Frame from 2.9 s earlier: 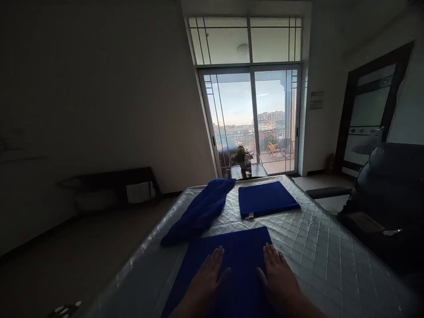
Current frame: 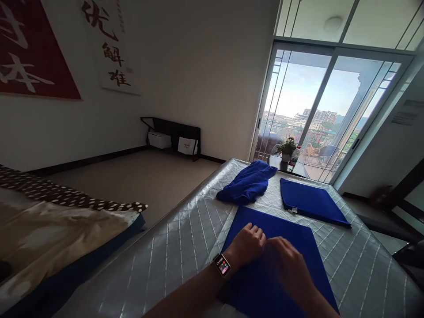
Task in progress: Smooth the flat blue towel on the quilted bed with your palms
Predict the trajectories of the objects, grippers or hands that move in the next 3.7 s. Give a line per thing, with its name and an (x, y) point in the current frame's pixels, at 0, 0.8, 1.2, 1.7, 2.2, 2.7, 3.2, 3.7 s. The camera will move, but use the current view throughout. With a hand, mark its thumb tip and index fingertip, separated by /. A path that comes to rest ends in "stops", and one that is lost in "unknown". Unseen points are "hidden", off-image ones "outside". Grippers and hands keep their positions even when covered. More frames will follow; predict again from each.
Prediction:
left hand: (263, 243)/(261, 242) (266, 246)/(264, 228) (304, 238)/(298, 228) (291, 235)/(292, 225) (255, 221)/(248, 210) (256, 221)/(248, 209) (256, 222)/(248, 209) (294, 263)/(293, 241)
right hand: (270, 249)/(263, 249) (300, 239)/(305, 229) (304, 240)/(305, 229) (305, 241)/(305, 229) (304, 240)/(304, 230) (303, 240)/(303, 229) (303, 251)/(305, 238) (303, 253)/(305, 240)

